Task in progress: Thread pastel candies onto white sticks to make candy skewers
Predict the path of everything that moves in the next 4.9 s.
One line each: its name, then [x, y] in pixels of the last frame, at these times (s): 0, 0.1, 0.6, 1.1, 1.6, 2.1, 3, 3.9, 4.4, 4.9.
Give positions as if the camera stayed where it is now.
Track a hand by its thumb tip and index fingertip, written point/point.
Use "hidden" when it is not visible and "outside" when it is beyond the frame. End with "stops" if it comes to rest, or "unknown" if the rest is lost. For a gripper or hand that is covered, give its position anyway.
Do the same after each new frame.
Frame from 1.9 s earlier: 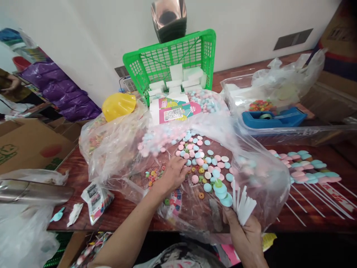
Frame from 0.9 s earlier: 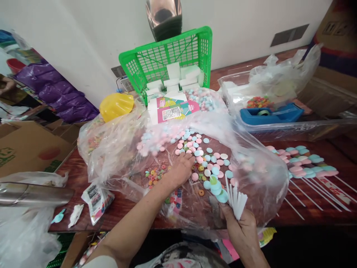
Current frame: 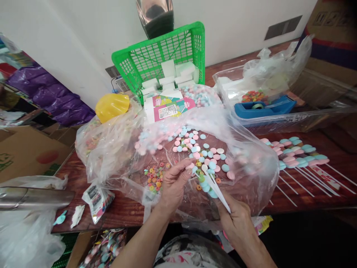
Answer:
bundle of white sticks: [219, 194] [220, 194] [222, 196] [222, 196] [227, 201] [223, 200] [215, 197] hidden hidden [269, 164]
pastel candy skewer: [206, 184] [206, 184] [206, 184] [208, 185] [210, 187] [208, 188] [207, 184] hidden hidden [307, 154]
left hand: [192, 170]/[191, 162] [193, 173]/[193, 166] [196, 172]/[195, 165] [202, 179]/[206, 173] [205, 180]/[208, 176] [204, 171]/[205, 175] [205, 158]/[205, 169] [213, 187]/[220, 181] [182, 150]/[183, 148] [180, 150]/[179, 154]
right hand: [218, 200]/[216, 210] [218, 199]/[215, 207] [217, 200]/[209, 200] [217, 201]/[208, 197] [217, 204]/[209, 205] [216, 203]/[208, 204] [213, 204]/[209, 211] unknown

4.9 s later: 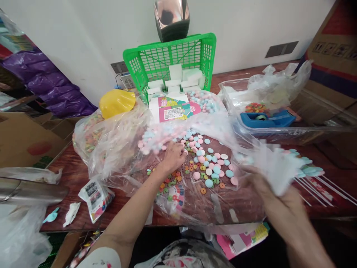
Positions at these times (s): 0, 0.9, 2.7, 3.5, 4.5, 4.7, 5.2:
bundle of white sticks: [279, 171] [230, 180] [248, 194] [244, 180] [221, 189] [227, 187] [226, 186]
pastel candy skewer: hidden hidden [234, 188] [223, 176] [212, 183] [216, 184] [217, 184]
left hand: [185, 152]/[184, 156] [208, 161]/[205, 157] [224, 195]/[242, 189] [190, 153]/[191, 154] [202, 170]/[208, 166] [204, 170]/[207, 167] [206, 173]/[210, 167]
right hand: [255, 178]/[246, 168] [224, 184]/[214, 181] [221, 194]/[216, 192] [224, 186]/[220, 184] [226, 199]/[218, 199] [228, 197]/[218, 196] [227, 196]/[217, 191]

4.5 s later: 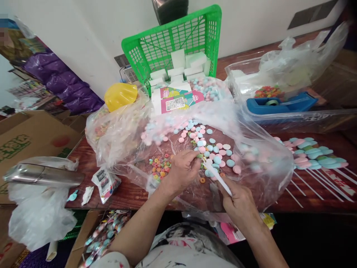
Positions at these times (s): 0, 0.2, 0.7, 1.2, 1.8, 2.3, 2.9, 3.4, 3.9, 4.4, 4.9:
bundle of white sticks: [219, 179] [225, 177] [224, 176] [223, 175] [230, 178] [252, 176] [252, 177] [222, 175] [218, 180] [216, 183] [228, 176]
pastel candy skewer: [210, 173] [214, 173] [215, 173] [212, 174] [214, 175] [230, 166] [230, 166] [211, 170] [209, 173] [208, 173] [211, 170]
left hand: [198, 159]/[205, 156] [200, 160]/[204, 157] [202, 162]/[206, 157] [198, 156]/[199, 153] [212, 168]/[215, 170] [203, 149]/[205, 151] [207, 145]/[207, 148] [200, 153]/[195, 144] [196, 160]/[196, 154] [197, 166]/[208, 165] [198, 165]/[195, 145]
right hand: [223, 188]/[215, 188] [224, 186]/[215, 186] [224, 186]/[215, 180] [218, 183]/[215, 189] [216, 183]/[214, 194] [229, 179]/[224, 175] [229, 177]/[222, 175] [217, 181]/[209, 180] [217, 186]/[211, 186] [217, 187]/[210, 188] [213, 181]/[208, 184]

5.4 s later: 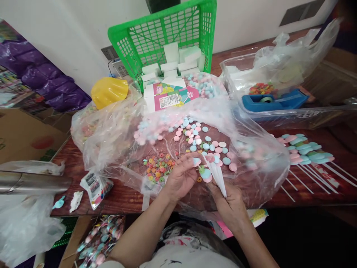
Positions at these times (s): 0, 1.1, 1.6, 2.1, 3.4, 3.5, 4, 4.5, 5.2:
bundle of white sticks: [218, 177] [228, 184] [272, 174] [248, 178] [219, 179] [220, 179] [228, 181] [226, 187] [254, 184]
pastel candy skewer: [205, 173] [206, 186] [236, 165] [218, 168] [204, 175] [204, 175] [206, 174] [203, 176] [223, 167]
left hand: [195, 159]/[201, 157] [202, 177]/[211, 183] [187, 157]/[191, 159] [182, 160]/[185, 160] [192, 164]/[192, 160] [192, 163]/[191, 160] [193, 162]/[187, 141] [199, 167]/[201, 163] [182, 137]/[183, 139]
right hand: [209, 185]/[202, 182] [211, 194]/[217, 208] [237, 177]/[237, 177] [222, 183]/[217, 177] [212, 187]/[205, 185] [213, 187]/[206, 183] [213, 188]/[209, 193] [210, 191]/[203, 186] [223, 185]/[221, 179]

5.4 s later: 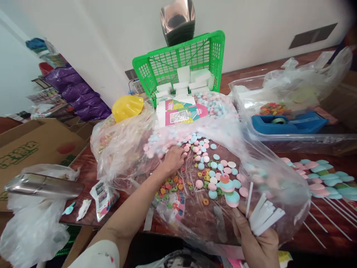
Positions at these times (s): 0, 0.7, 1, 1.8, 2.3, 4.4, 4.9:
bundle of white sticks: [264, 216] [250, 217] [232, 211] [228, 221] [233, 211] [322, 255] [258, 206]
pastel candy skewer: [229, 191] [220, 193] [213, 193] [211, 198] [211, 196] [274, 197] [345, 187]
left hand: [185, 154]/[186, 157] [191, 152]/[193, 148] [197, 175]/[195, 164] [201, 181]/[198, 173] [198, 180]/[200, 173] [208, 175]/[225, 177] [199, 161]/[198, 163]
right hand: [232, 211]/[228, 203] [226, 212]/[220, 202] [222, 215]/[214, 206] [225, 226]/[215, 211] [216, 215]/[207, 205] [264, 243]/[255, 233] unknown

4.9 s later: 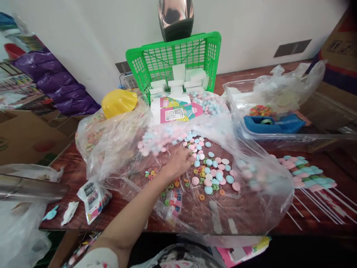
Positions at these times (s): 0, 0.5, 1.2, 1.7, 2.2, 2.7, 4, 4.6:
bundle of white sticks: [251, 198] [221, 177] [246, 193] [214, 190] [214, 194] [221, 196] [253, 193] [233, 190]
pastel candy skewer: hidden hidden hidden [203, 178] [203, 180] [207, 188] [234, 182] [223, 182]

